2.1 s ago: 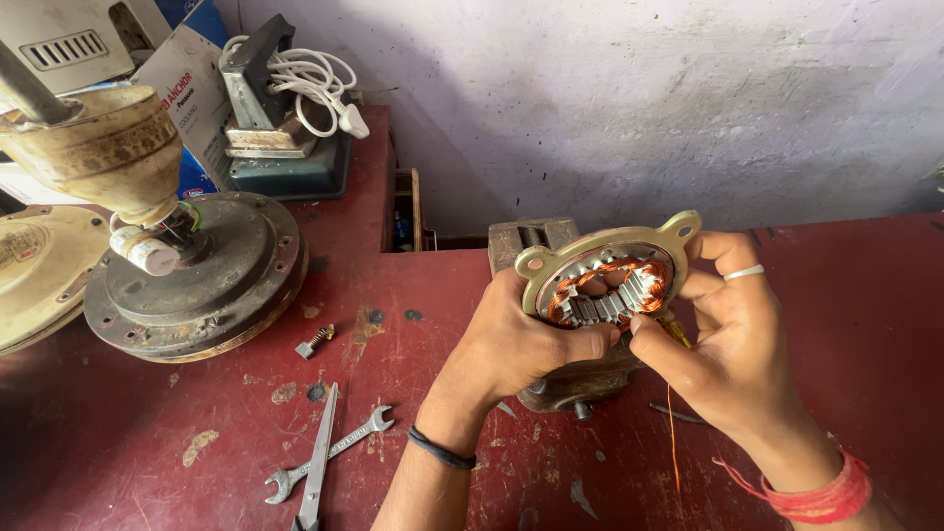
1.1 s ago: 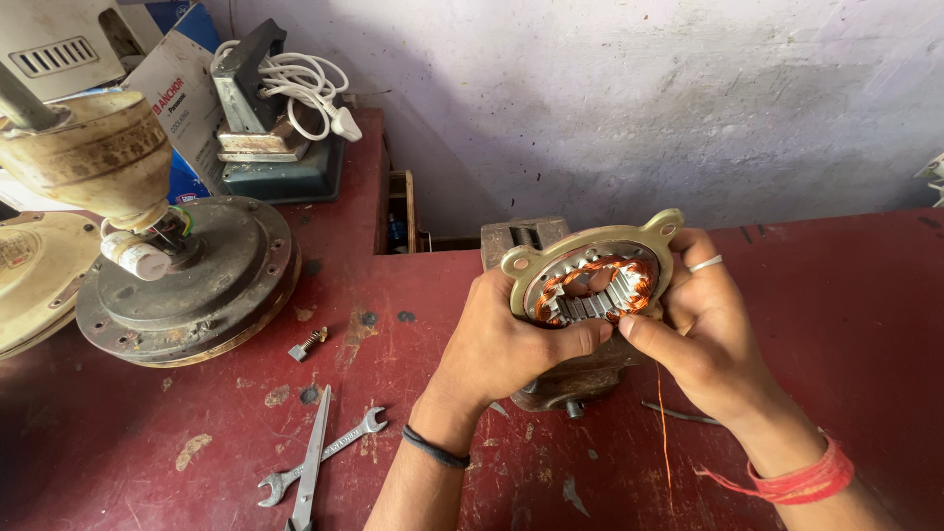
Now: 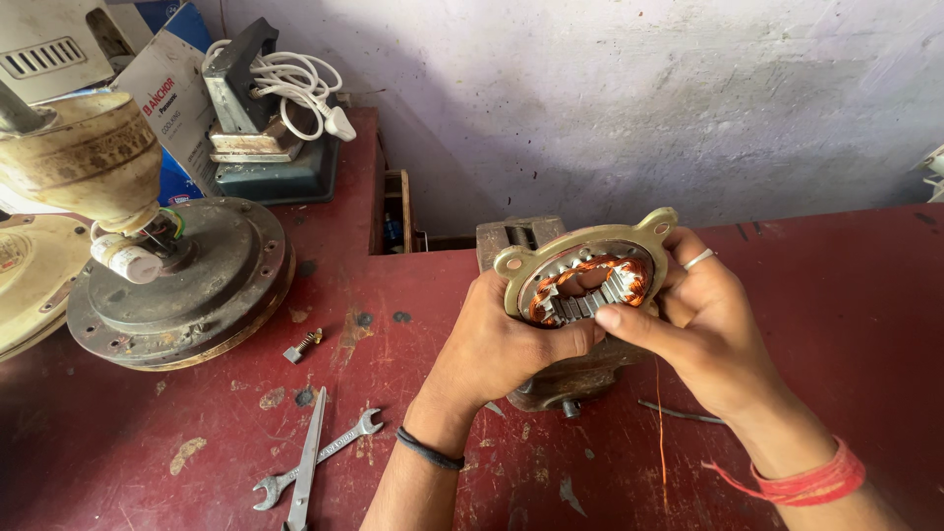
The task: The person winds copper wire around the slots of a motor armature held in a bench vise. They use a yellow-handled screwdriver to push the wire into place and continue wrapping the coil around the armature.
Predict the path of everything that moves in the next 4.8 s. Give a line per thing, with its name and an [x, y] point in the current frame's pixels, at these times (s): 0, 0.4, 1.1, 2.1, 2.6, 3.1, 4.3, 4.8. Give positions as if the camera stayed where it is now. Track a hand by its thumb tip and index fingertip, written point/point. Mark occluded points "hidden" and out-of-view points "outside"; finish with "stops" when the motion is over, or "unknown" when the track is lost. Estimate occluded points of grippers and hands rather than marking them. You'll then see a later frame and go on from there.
yellow-handled screwdriver: [663, 331] [663, 331] [794, 231] [761, 477] [763, 460] [755, 456] [736, 458] [709, 456]
thin copper wire strand: [659, 413] [667, 437] stops
left hand: [600, 335]/[594, 273] [599, 336]/[593, 270] [600, 332]/[595, 280] [601, 336]/[595, 292] stops
right hand: [609, 312]/[624, 250] [653, 316]/[634, 247] [751, 289]/[749, 288] [691, 413]/[716, 405] [685, 388]/[720, 383] [681, 384]/[730, 386] [662, 376]/[698, 386] [649, 364]/[677, 390]

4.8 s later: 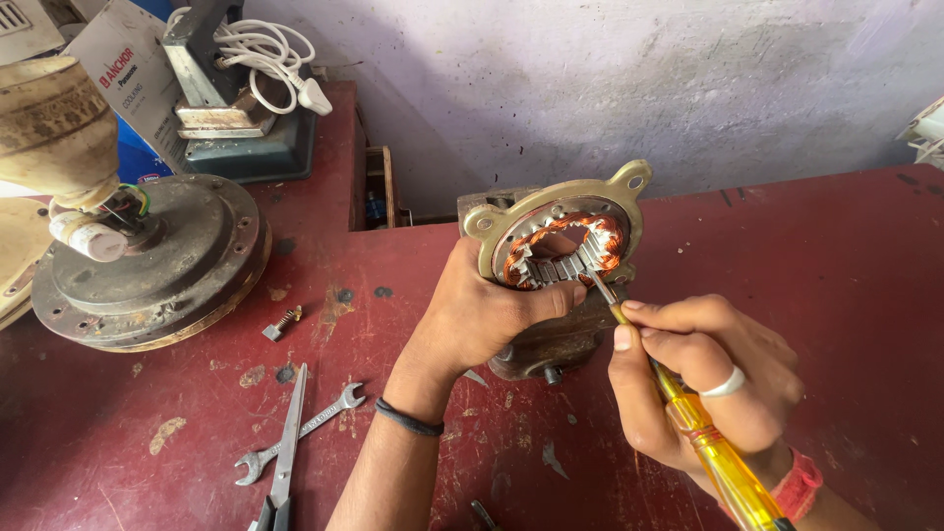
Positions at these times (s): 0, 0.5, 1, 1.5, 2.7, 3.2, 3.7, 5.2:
yellow-handled screwdriver: [684, 407] [662, 401] [655, 400] [664, 398] [873, 266] [816, 383] [779, 380] [764, 377]
right hand: [626, 320]/[653, 344] [611, 318]/[636, 337] [606, 335]/[638, 344] [614, 321]/[644, 338] [788, 260]/[789, 238] [687, 341]/[706, 336] [681, 342]/[689, 339] [664, 332]/[679, 327]

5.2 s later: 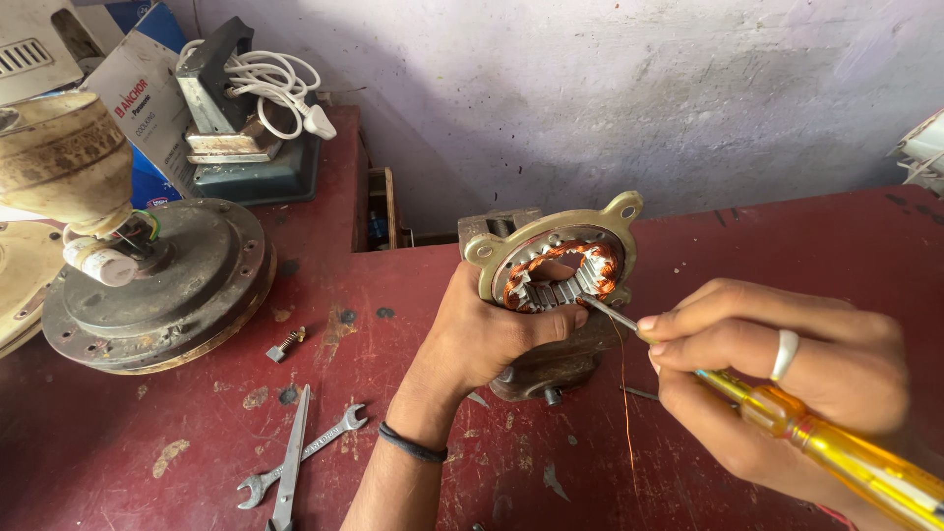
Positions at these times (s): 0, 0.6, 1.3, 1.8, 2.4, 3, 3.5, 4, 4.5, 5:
yellow-handled screwdriver: [757, 401] [656, 455] [661, 481] [698, 452] [676, 440] [646, 456] [633, 449] [646, 439] [717, 406] [716, 289]
left hand: [583, 322]/[572, 278] [582, 322]/[569, 277] [582, 323]/[573, 273] [546, 305]/[565, 276] [545, 304]/[563, 276] [561, 316]/[566, 280] [559, 308]/[563, 279] [557, 312]/[565, 279] [561, 314]/[562, 281] [583, 325]/[571, 275]
right hand: [660, 355]/[674, 352] [611, 404]/[629, 405] [629, 395]/[657, 417] [628, 380]/[646, 385] [613, 380]/[645, 377] [604, 374]/[624, 375] [587, 373]/[593, 369] [587, 362]/[601, 361] [602, 410]/[617, 382] [693, 296]/[705, 288]

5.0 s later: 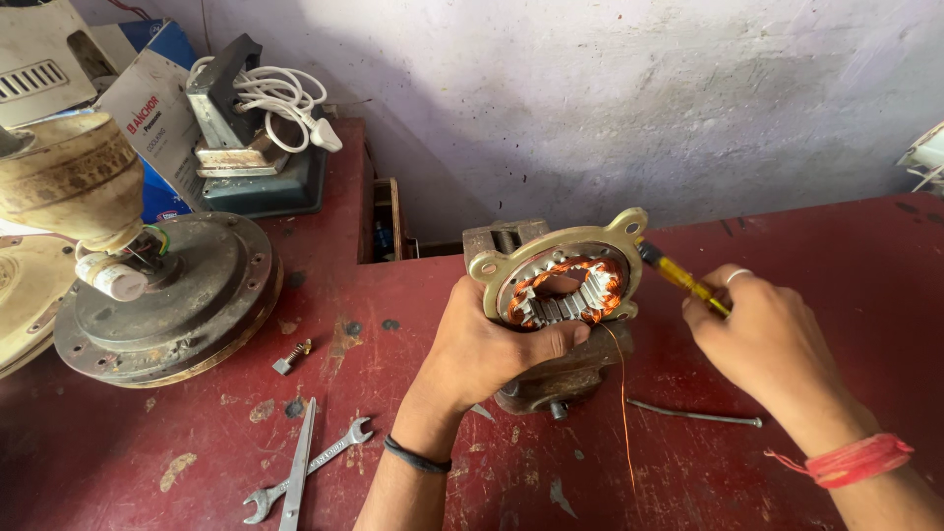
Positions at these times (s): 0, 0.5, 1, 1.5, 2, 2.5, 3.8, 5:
yellow-handled screwdriver: [717, 304] [684, 349] stops
thin copper wire strand: [624, 406] [624, 406] [663, 409] [711, 478] [633, 398] [610, 394] [623, 420] [633, 414]
left hand: [584, 339]/[572, 289] [581, 339]/[575, 281] [582, 337]/[577, 280] [583, 337]/[575, 282] [585, 342]/[574, 285] [592, 337]/[572, 270] [570, 303]/[577, 287] [575, 336]/[570, 294]
right hand: [695, 307]/[708, 299] [689, 269]/[692, 271] [632, 327]/[631, 307] [670, 434]/[683, 435] [613, 388]/[618, 380] [636, 438]/[642, 437] [595, 368]/[600, 348] [603, 336]/[605, 313]

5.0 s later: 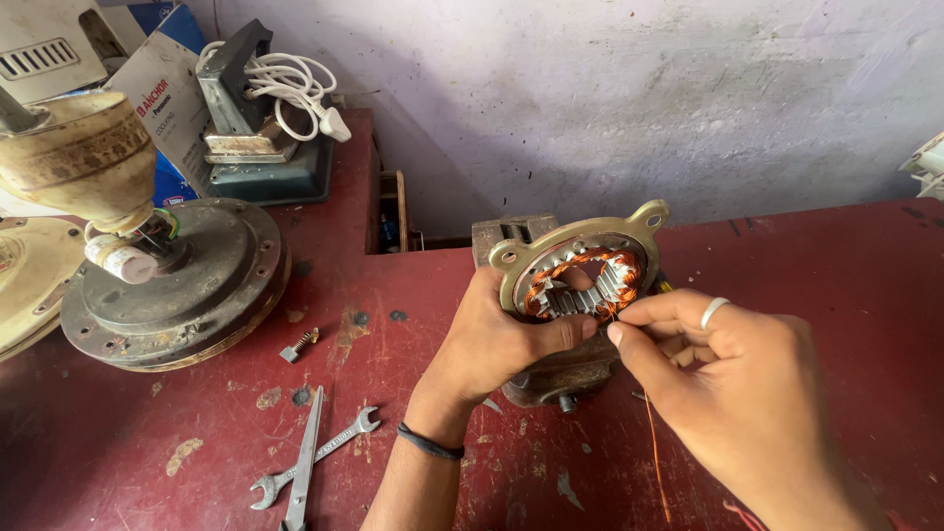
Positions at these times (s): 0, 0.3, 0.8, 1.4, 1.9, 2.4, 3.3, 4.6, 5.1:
right hand: [619, 331]/[621, 308] [617, 321]/[616, 298] [620, 327]/[625, 304] [645, 341]/[639, 330] [614, 311]/[640, 312] [619, 311]/[645, 305] [632, 316]/[651, 316] [617, 311]/[650, 252] [618, 317]/[638, 253]

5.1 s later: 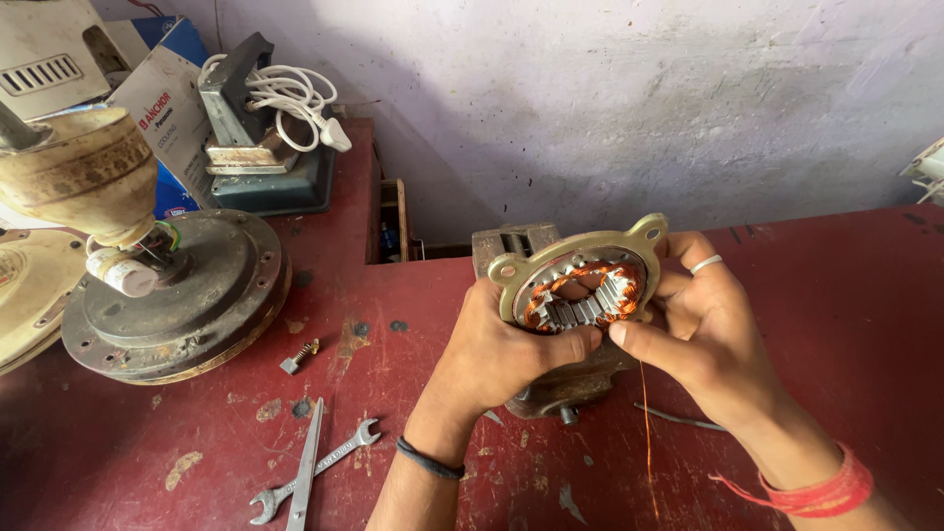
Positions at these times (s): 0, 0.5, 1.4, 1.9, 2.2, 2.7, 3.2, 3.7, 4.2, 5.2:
copper-wound motor stator with brass-colored flange: [580, 285] [578, 287] [578, 288] [577, 290] [585, 293] [555, 274] [547, 255] [547, 255] [543, 248] [545, 244]
thin copper wire strand: [646, 413] [646, 409] [641, 411] [647, 406] [656, 411] [613, 396] [599, 425] [614, 444] [612, 445] hidden
left hand: [598, 343]/[594, 289] [597, 342]/[591, 267] [598, 344]/[595, 284] [597, 341]/[585, 277] [602, 335]/[569, 292] [573, 313]/[560, 250] [559, 300]/[555, 260] [558, 296]/[552, 263] [557, 292]/[552, 257] [561, 291]/[557, 255]
right hand: [617, 325]/[637, 260] [613, 321]/[636, 247] [611, 326]/[635, 253] [613, 323]/[637, 254] [620, 327]/[643, 270] [588, 303]/[615, 264] [574, 282]/[591, 244] [574, 287]/[592, 238] [573, 284]/[588, 246] unknown

